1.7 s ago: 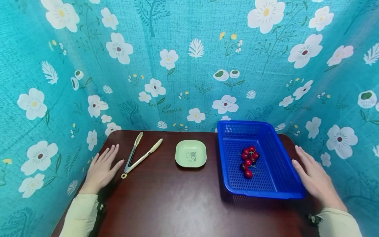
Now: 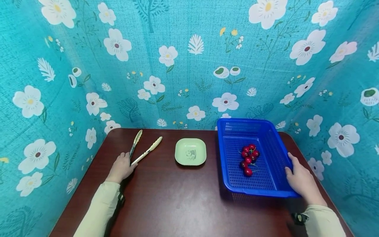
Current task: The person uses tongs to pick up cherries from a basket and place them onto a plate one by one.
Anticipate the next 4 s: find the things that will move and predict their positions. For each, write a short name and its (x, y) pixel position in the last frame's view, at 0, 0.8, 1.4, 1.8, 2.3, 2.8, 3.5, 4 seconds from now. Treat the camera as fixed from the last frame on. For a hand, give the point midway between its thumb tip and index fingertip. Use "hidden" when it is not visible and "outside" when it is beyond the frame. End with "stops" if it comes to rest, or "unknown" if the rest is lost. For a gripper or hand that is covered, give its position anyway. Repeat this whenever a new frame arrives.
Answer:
cream-tipped metal tongs: (140, 150) (140, 149) (139, 145) (144, 142) (161, 138) (184, 135) (211, 136) (219, 138)
left hand: (134, 160) (134, 157) (134, 152) (140, 149) (157, 144) (179, 141) (202, 139) (211, 140)

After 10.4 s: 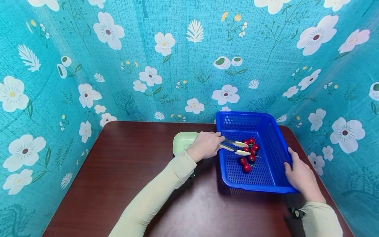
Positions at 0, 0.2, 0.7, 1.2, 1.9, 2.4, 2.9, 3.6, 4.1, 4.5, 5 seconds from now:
cream-tipped metal tongs: (227, 145) (227, 144) (227, 145) (227, 143) (226, 139) (223, 135) (219, 133) (207, 131) (191, 130) (181, 131) (173, 134)
red cherry: (246, 149) (246, 149) (247, 149) (247, 146) (249, 141) (248, 137) (244, 133) (233, 128) (218, 125) (207, 125) (199, 127)
left hand: (226, 143) (226, 143) (226, 143) (226, 141) (224, 138) (219, 135) (213, 133) (200, 132) (185, 133) (174, 134) (168, 137)

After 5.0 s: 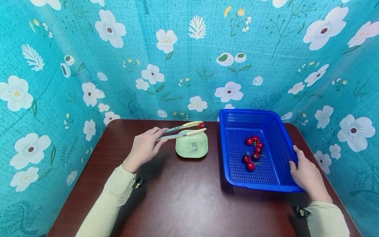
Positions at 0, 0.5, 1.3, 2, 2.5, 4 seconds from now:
cream-tipped metal tongs: (175, 132) (173, 135) (174, 137) stops
red cherry: (201, 126) (198, 129) (198, 133) (197, 135) (196, 138) (196, 140)
left hand: (171, 135) (170, 137) (171, 140) stops

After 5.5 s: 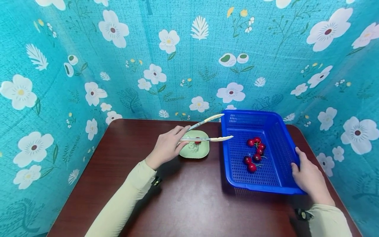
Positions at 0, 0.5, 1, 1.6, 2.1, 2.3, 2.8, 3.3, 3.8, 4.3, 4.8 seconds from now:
cream-tipped metal tongs: (200, 132) (217, 133) (222, 136) (228, 138) (229, 137) stops
left hand: (193, 134) (209, 134) (217, 136) (226, 136) (230, 136) stops

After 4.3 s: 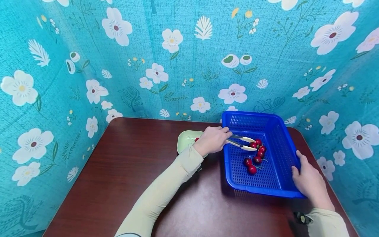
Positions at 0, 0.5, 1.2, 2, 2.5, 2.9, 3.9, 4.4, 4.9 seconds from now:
cream-tipped metal tongs: (233, 140) (232, 139) (231, 138) (229, 136) (227, 136) (225, 135) (213, 133) (198, 131) (185, 129)
red cherry: (253, 145) (255, 144) (255, 141) (257, 139) (255, 137) (254, 136) (241, 131) (226, 127) (213, 125)
left hand: (233, 138) (233, 138) (231, 137) (229, 136) (225, 135) (223, 135) (208, 133) (192, 133) (180, 131)

